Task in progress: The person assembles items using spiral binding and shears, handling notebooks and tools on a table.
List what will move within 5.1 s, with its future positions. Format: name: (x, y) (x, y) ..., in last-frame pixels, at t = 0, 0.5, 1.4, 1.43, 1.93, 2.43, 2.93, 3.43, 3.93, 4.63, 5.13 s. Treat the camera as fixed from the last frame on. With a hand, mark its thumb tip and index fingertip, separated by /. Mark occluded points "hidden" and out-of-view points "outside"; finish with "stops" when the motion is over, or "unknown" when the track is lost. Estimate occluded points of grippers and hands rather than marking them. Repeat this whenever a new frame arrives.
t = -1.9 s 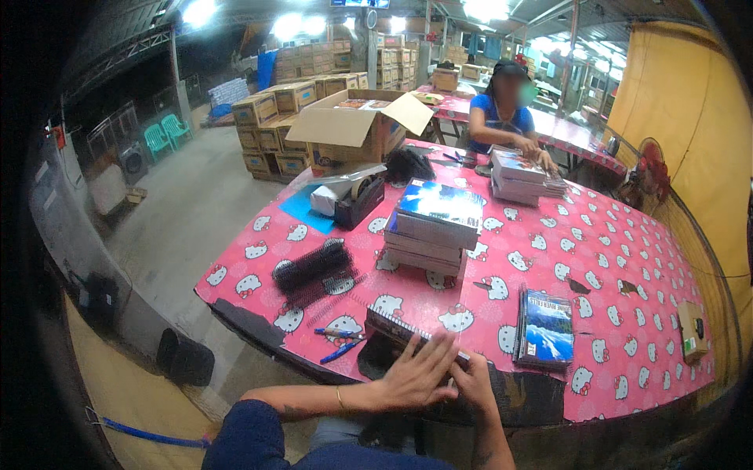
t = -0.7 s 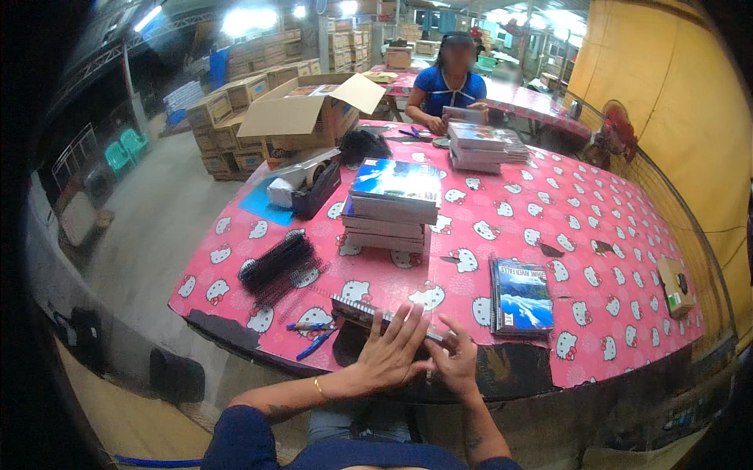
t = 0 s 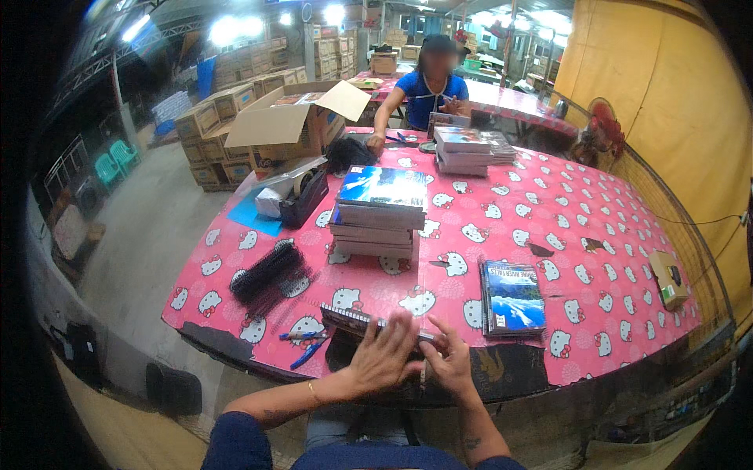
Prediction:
blue waterfall-cover notebook: (376, 333) (373, 331) (371, 329) (373, 330) (375, 327) (430, 305) (511, 294) stops
blue waterfall-cover notebook: (382, 187) (382, 187) (382, 187) (382, 187) (382, 187) (382, 187) (382, 187) (381, 187) (420, 311) (394, 343) (388, 332)
left hand: (421, 365)/(411, 320) (428, 371)/(421, 321) (415, 339)/(413, 323) (414, 337)/(413, 326) (407, 343)/(406, 330) (376, 302)/(373, 280) (355, 280)/(355, 266) (372, 209)/(372, 198) (397, 283)/(400, 274) (371, 330)/(374, 315) (305, 303)/(299, 292)
right hand: (422, 345)/(430, 317) (421, 346)/(427, 320) (424, 345)/(425, 331) (426, 344)/(425, 332) (418, 334)/(426, 331) (463, 334)/(465, 307) (493, 332)/(501, 310) (497, 324)/(506, 301) (424, 343)/(440, 320) (399, 360)/(419, 334) (460, 330)/(472, 293)

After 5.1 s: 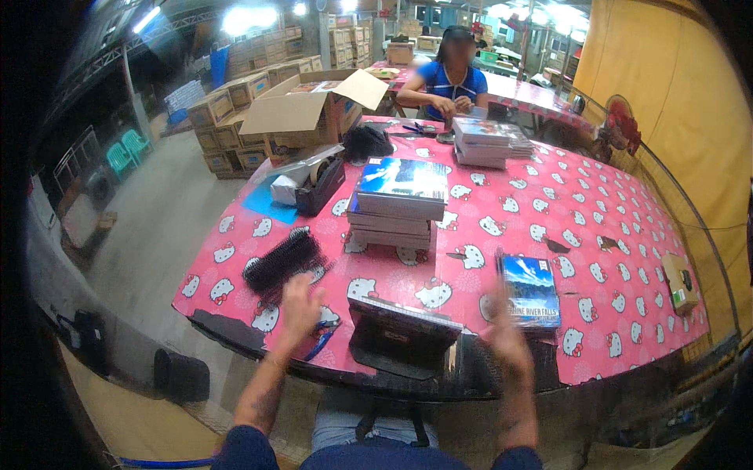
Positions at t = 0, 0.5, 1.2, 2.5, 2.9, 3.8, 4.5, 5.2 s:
blue waterfall-cover notebook: (404, 325) (404, 325) (426, 331) (427, 329) stops
left hand: (319, 291)/(314, 280) (299, 269)/(291, 249) (334, 278)/(355, 280) (369, 312)/(366, 301) (370, 308)/(365, 294) (377, 312)/(375, 301) (366, 316)/(365, 304) (362, 311)/(363, 299)
right hand: (477, 324)/(491, 286) (495, 332)/(509, 267) (383, 322)/(383, 302) (381, 310)/(381, 300) (379, 312)/(382, 301) (383, 314)/(387, 308) (379, 311)/(388, 308) (373, 308)/(380, 302)

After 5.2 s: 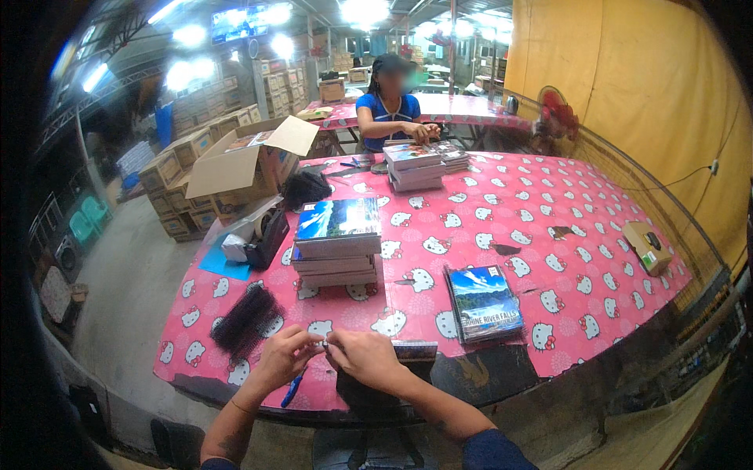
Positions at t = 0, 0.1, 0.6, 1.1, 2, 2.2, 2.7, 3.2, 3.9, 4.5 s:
blue waterfall-cover notebook: (386, 352) (385, 354) (385, 356) (380, 357) (364, 358) (366, 362) (368, 359) (357, 356) (354, 359) (354, 351)
black spiral binding coil: (288, 341) (288, 342) (304, 343) (317, 340) (318, 350) (321, 350) (316, 352) (328, 344) (340, 345) (349, 342)
left hand: (321, 352)/(319, 341) (319, 351)/(318, 340) (332, 349)/(329, 340) (366, 377)/(333, 341) (373, 367)/(347, 327) (374, 354)/(342, 312) (377, 372)/(355, 334) (378, 373)/(355, 327) (385, 363)/(363, 321) (405, 375)/(392, 331)
right hand: (330, 347)/(336, 341) (329, 348)/(336, 342) (358, 355)/(358, 343) (360, 350)/(359, 341) (375, 355)/(367, 343) (373, 353)/(369, 342) (400, 364)/(403, 324) (379, 361)/(380, 350) (389, 362)/(381, 352) (394, 363)/(385, 350)

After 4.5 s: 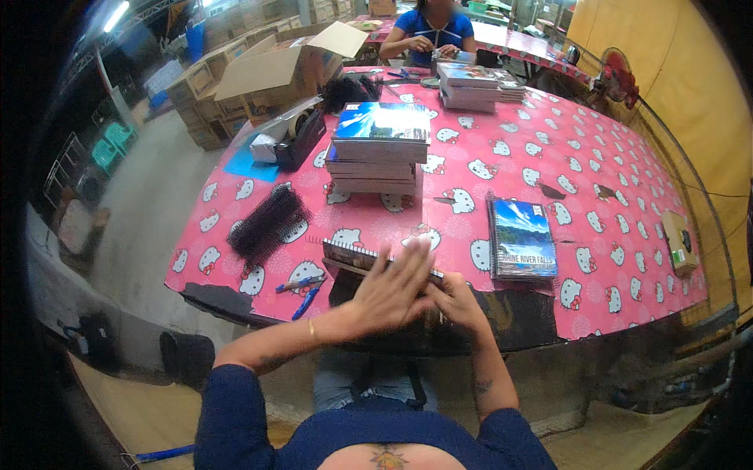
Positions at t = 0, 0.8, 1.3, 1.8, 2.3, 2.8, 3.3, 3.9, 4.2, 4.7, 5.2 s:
blue waterfall-cover notebook: (384, 268) (424, 269) (418, 276) (416, 276) (433, 257) (524, 240) stops
blue waterfall-cover notebook: (382, 122) (382, 122) (382, 122) (382, 122) (382, 122) (382, 122) (383, 121) (468, 258) (481, 258) (482, 256) (430, 268)
blue-handled cutting pliers: (304, 291) (307, 291) (346, 290) (322, 283) (296, 291) stops
black spiral binding coil: (380, 256) (424, 250) (418, 260) (417, 261) (440, 250) (493, 238) stops
left hand: (430, 302)/(426, 251) (315, 301)/(306, 281) (336, 283)/(359, 285) (330, 294)/(334, 269) (409, 248)/(424, 235) (387, 169)/(391, 146) (372, 146)/(374, 135) (446, 239)/(461, 228) (450, 244)/(467, 229) (457, 244)/(471, 230) (420, 269)/(424, 237)
right hand: (421, 288)/(413, 271) (385, 268)/(386, 242) (375, 261)/(381, 254) (387, 274)/(394, 250) (547, 250)/(568, 234) (541, 241)/(561, 223) (526, 234)/(543, 214) (469, 283)/(477, 262) (480, 277)/(490, 259) (477, 278)/(485, 260) (446, 280)/(469, 254)

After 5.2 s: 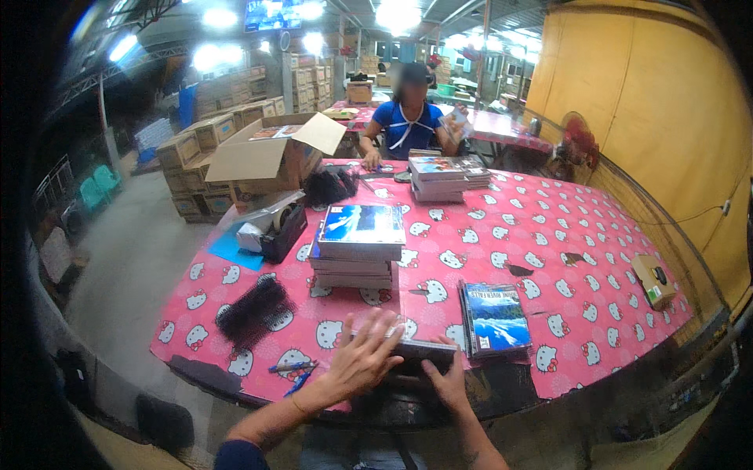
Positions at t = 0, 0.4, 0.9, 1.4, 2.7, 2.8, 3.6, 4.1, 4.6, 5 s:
blue waterfall-cover notebook: (406, 354) (397, 364) (388, 360) (395, 358) (395, 357) (396, 357) (398, 362) (393, 360) (390, 358) (380, 360)
black spiral binding coil: hidden hidden (264, 308) (306, 346) (304, 342) (304, 342) (312, 342) (316, 344) (326, 342) (322, 344)
left hand: (397, 355)/(399, 327) (274, 328)/(268, 323) (272, 320)/(269, 303) (333, 354)/(330, 340) (329, 348)/(326, 343) (330, 348)/(326, 342) (339, 352)/(341, 339) (349, 353)/(343, 327) (373, 389)/(349, 350) (380, 377)/(359, 334)
right hand: (422, 363)/(441, 337) (421, 369)/(435, 351) (421, 357)/(448, 332) (345, 349)/(346, 341) (343, 350)/(344, 340) (343, 350)/(344, 340) (349, 353)/(352, 347) (365, 351)/(366, 346) (380, 353)/(373, 342) (383, 357)/(375, 345)

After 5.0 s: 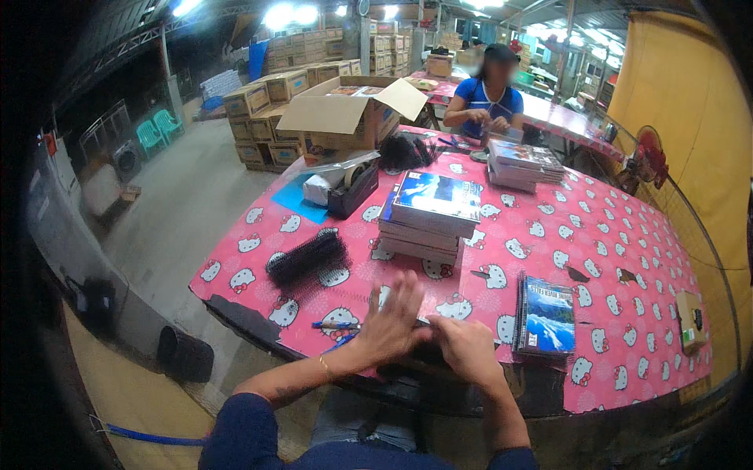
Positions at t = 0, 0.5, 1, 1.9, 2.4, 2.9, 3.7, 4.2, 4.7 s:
blue waterfall-cover notebook: (433, 336) (432, 335) (430, 334) (417, 330) (415, 328) (414, 324) (440, 339) (440, 327) (446, 327)
blue-handled cutting pliers: (338, 333) (338, 333) (338, 333) (338, 333) (338, 333) (338, 333) (347, 333) (368, 331) (368, 316)
black spiral binding coil: (379, 309) (374, 301) (391, 311) (396, 309) (406, 312) (408, 310) (442, 320) (443, 309) (450, 312)
left hand: (427, 353)/(419, 306) (427, 364)/(418, 316) (421, 374)/(422, 329) (420, 393)/(434, 355) (440, 366)/(447, 322) (455, 363)/(458, 313) (350, 332)/(346, 315) (363, 318)/(381, 324) (378, 324)/(382, 302)
right hand: (438, 334)/(434, 320) (435, 341)/(440, 306) (449, 341)/(453, 331) (443, 347)/(440, 332) (441, 342)/(438, 326) (444, 344)/(440, 329) (406, 352)/(401, 333) (404, 302)/(410, 292) (412, 305)/(419, 290)

